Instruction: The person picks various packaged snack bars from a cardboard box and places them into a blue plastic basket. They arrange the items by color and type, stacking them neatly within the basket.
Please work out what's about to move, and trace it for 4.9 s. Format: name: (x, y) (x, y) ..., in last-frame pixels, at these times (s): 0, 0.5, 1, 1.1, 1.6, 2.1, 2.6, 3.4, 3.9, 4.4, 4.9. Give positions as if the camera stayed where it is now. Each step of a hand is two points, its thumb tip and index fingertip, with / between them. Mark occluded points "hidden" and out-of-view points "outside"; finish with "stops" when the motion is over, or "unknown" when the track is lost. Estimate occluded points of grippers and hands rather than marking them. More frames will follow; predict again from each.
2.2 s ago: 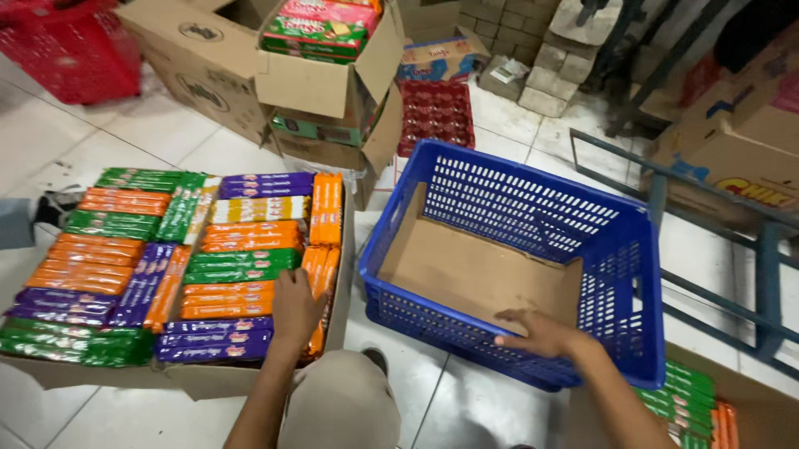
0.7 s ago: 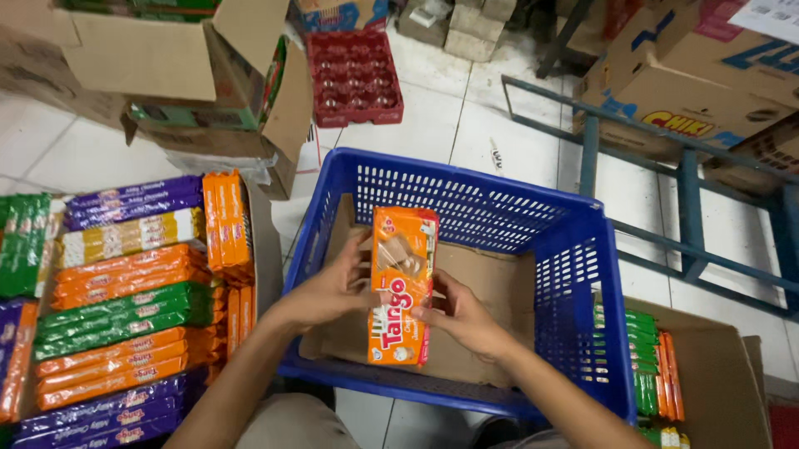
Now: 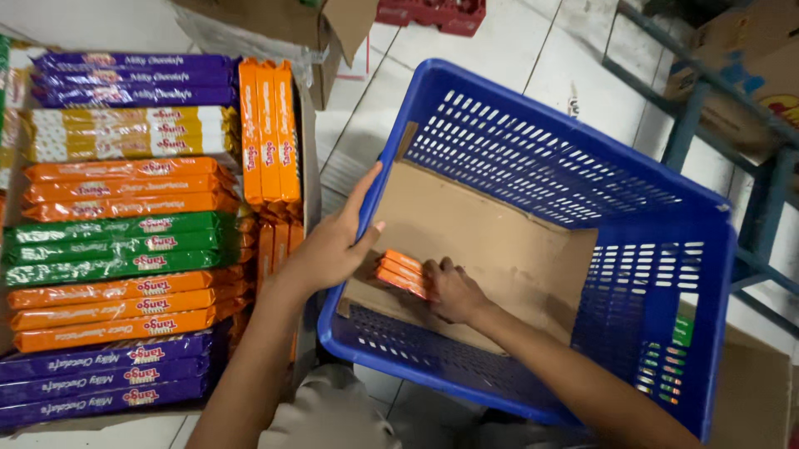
orange Tango wafer bundle: (409, 276) (389, 298) (393, 305) (393, 306) (400, 304) stops
orange Tango wafer bundle: (270, 131) (270, 131) (270, 131) (270, 131) (266, 124) (228, 154) (472, 239) (421, 257) (409, 250) (407, 212) (405, 278)
left hand: (384, 224)/(384, 160) (384, 223)/(385, 159) (363, 188)/(353, 169) (324, 166)/(303, 144) (309, 169)/(271, 140) (271, 214)/(235, 169) (498, 268)/(528, 204) (445, 240)/(453, 214) (443, 235)/(449, 212) (445, 233)/(445, 214) (439, 233)/(445, 213)
right hand: (434, 304)/(427, 269) (411, 319)/(402, 282) (400, 320)/(396, 283) (396, 320)/(395, 281) (402, 301)/(407, 277) (481, 228)/(480, 240) (515, 279)/(498, 204) (437, 252)/(423, 241) (398, 241)/(401, 212) (394, 235)/(416, 208) (425, 298)/(413, 268)

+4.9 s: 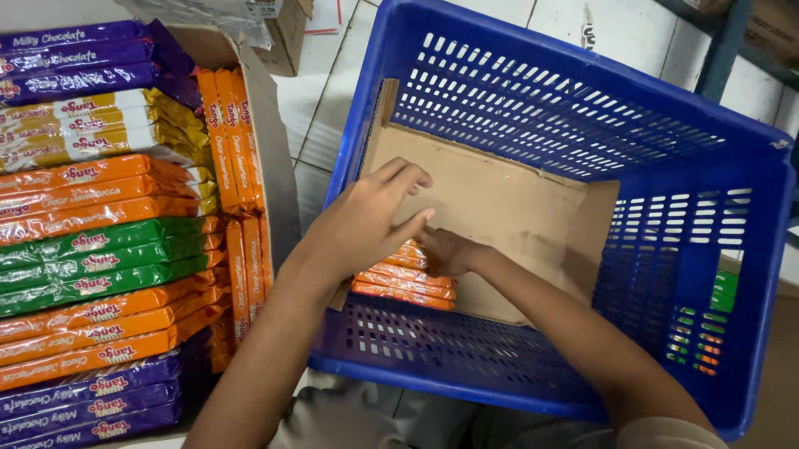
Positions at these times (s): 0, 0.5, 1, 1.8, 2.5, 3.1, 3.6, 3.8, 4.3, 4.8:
yellow and white Tango wafer bundle: (81, 130) (81, 130) (81, 130) (34, 137) (79, 123) (465, 184) (465, 197) (451, 178) (398, 168) (389, 166)
left hand: (425, 216)/(430, 190) (261, 134)/(214, 108) (226, 149)/(212, 145) (191, 185)/(139, 109) (109, 195)/(26, 93) (495, 102)/(460, 84) (408, 156)/(362, 81) (397, 159)/(356, 82) (388, 157)/(350, 91) (391, 151)/(354, 102)
right hand: (426, 278)/(411, 245) (424, 289)/(396, 240) (417, 265)/(409, 237) (494, 236)/(491, 212) (495, 220)/(486, 198) (685, 260)/(525, 133) (456, 199)/(477, 195) (442, 175)/(477, 176) (375, 192)/(413, 173) (378, 200)/(408, 170)

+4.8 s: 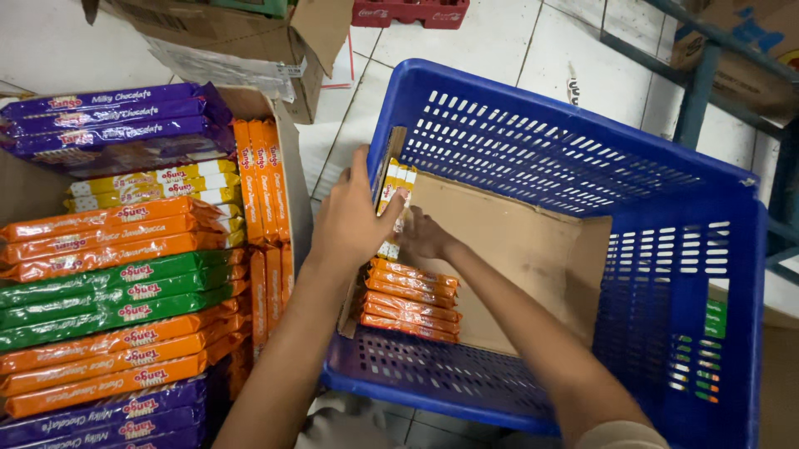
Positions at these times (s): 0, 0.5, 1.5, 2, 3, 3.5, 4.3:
orange Tango wafer bundle: (110, 238) (110, 238) (108, 227) (266, 177) (497, 229) (508, 255) (517, 264)
green Tango wafer bundle: (115, 297) (115, 297) (115, 297) (115, 297) (108, 298) (107, 284) (397, 224)
left hand: (400, 193)/(368, 153) (252, 246)/(187, 182) (169, 253)/(158, 188) (281, 290)/(137, 152) (189, 327)/(171, 257) (176, 305)/(173, 233) (383, 287)/(239, 145)
right hand: (385, 236)/(412, 209) (428, 292)/(434, 264) (449, 279)/(454, 257) (453, 250)/(449, 182) (495, 246)/(514, 221) (512, 285)/(532, 249) (543, 182)/(533, 181)

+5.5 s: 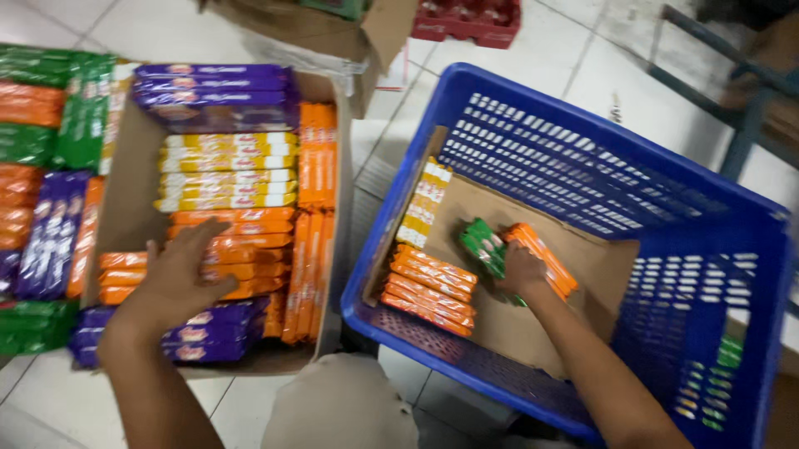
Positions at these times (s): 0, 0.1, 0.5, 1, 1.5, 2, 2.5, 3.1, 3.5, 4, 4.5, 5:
green Tango wafer bundle: (492, 256) (485, 254) (486, 266) (501, 282) (501, 282) (501, 282) (501, 282) (515, 272) (522, 275) stops
orange Tango wafer bundle: (181, 274) (181, 274) (177, 266) (194, 192) (401, 229) (511, 262) (448, 302) stops
purple Tango wafer bundle: (175, 333) (175, 333) (175, 333) (175, 333) (175, 333) (175, 333) (175, 333) (219, 300) (350, 184) (545, 194) (549, 246) (538, 259)
left hand: (231, 283)/(232, 228) (230, 294)/(235, 232) (254, 302)/(236, 228) (239, 226)/(178, 167) (353, 192)/(346, 157) (295, 263)/(273, 215) (193, 392)/(208, 310) (218, 333)/(215, 270) (341, 268)/(285, 184) (471, 178)/(444, 147) (348, 155)/(326, 134) (233, 134)/(207, 70)
right hand: (494, 287)/(517, 248) (496, 283)/(511, 256) (486, 271)/(513, 253) (491, 222)/(514, 225) (491, 251)/(450, 175) (518, 266)/(508, 241) (460, 303)/(477, 299) (475, 249)/(487, 246) (512, 202)/(511, 180) (519, 223)/(504, 170) (534, 247)/(539, 225) (545, 259)/(536, 257)

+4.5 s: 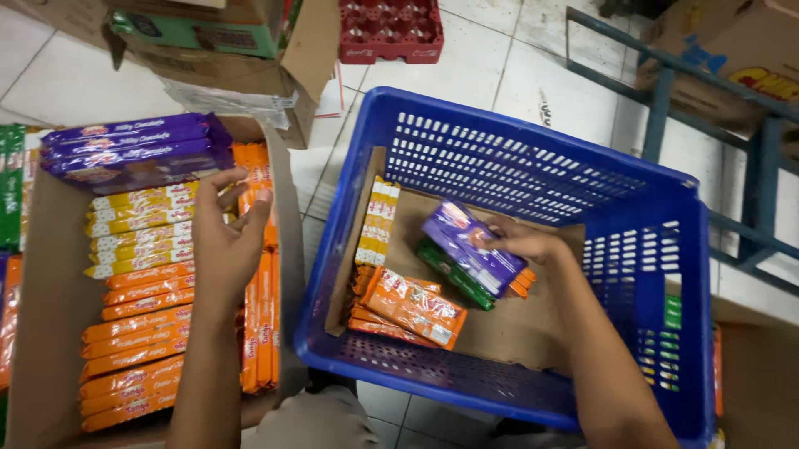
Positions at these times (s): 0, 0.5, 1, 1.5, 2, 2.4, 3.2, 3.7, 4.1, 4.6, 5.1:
purple Tango wafer bundle: (473, 248) (469, 261) (498, 258) stops
purple Tango wafer bundle: (135, 148) (133, 146) (144, 168) (349, 150) (439, 221) (413, 294) (401, 299) (418, 301) stops
orange Tango wafer bundle: (253, 181) (253, 181) (253, 181) (253, 181) (253, 181) (253, 181) (251, 182) (252, 177) (256, 179) (224, 139) (394, 201)
left hand: (266, 193)/(241, 176) (157, 186)/(115, 127) (153, 197)/(117, 148) (383, 194)/(308, 127) (410, 215)/(356, 165) (357, 209)/(330, 178) (265, 202)/(256, 174) (265, 195)/(248, 181) (273, 201)/(234, 148) (246, 191)/(187, 140) (385, 220)/(341, 172)
right hand: (473, 248)/(478, 226) (492, 257)/(485, 256) (507, 221)/(510, 209) (507, 200)/(457, 144) (440, 242)/(442, 187) (425, 292)/(412, 265) (409, 273)/(406, 258) (411, 266)/(412, 249) (419, 257)/(419, 239) (432, 219)/(427, 199) (434, 218)/(417, 177)

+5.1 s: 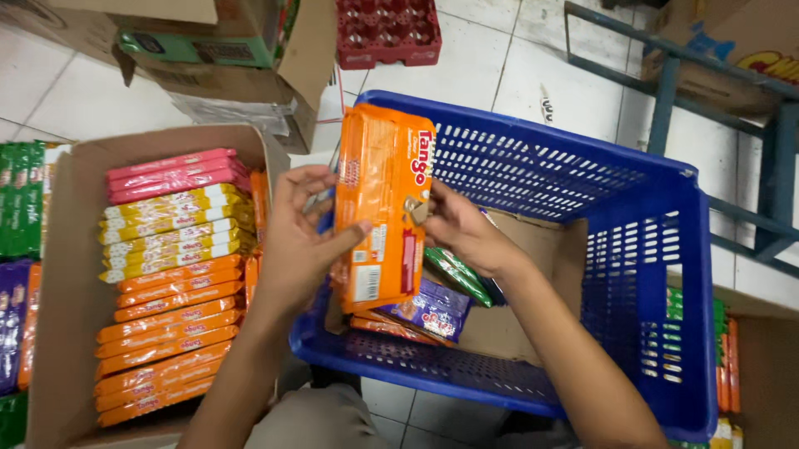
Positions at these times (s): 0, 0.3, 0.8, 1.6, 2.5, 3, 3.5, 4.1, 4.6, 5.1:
purple Tango wafer bundle: (493, 281) (493, 281) (493, 281) (493, 281) (493, 281) (493, 281) (493, 281) (493, 281) (493, 281) (504, 229)
orange Tango wafer bundle: (381, 206) (407, 244) (414, 308) (421, 302) (421, 302) (421, 302) (414, 299) (417, 303) (417, 303) (410, 304)
orange Tango wafer bundle: (252, 281) (252, 281) (256, 308) (260, 336) (447, 230) (526, 243) (540, 325) (519, 332) (517, 327) (527, 321)
left hand: (368, 225)/(325, 180) (369, 228)/(338, 188) (215, 218)/(186, 207) (277, 297)/(262, 279) (389, 223)/(356, 147) (415, 234)/(402, 181) (403, 276)/(400, 239) (405, 275)/(401, 244) (406, 275)/(410, 260) (406, 271)/(408, 265)
right hand: (419, 221)/(403, 182) (418, 251)/(410, 218) (416, 301)/(414, 282) (432, 216)/(439, 233) (534, 233)/(447, 177) (527, 269)/(510, 214) (542, 352)/(513, 296) (523, 331)/(505, 319) (512, 358)/(521, 338) (504, 262)/(524, 239)

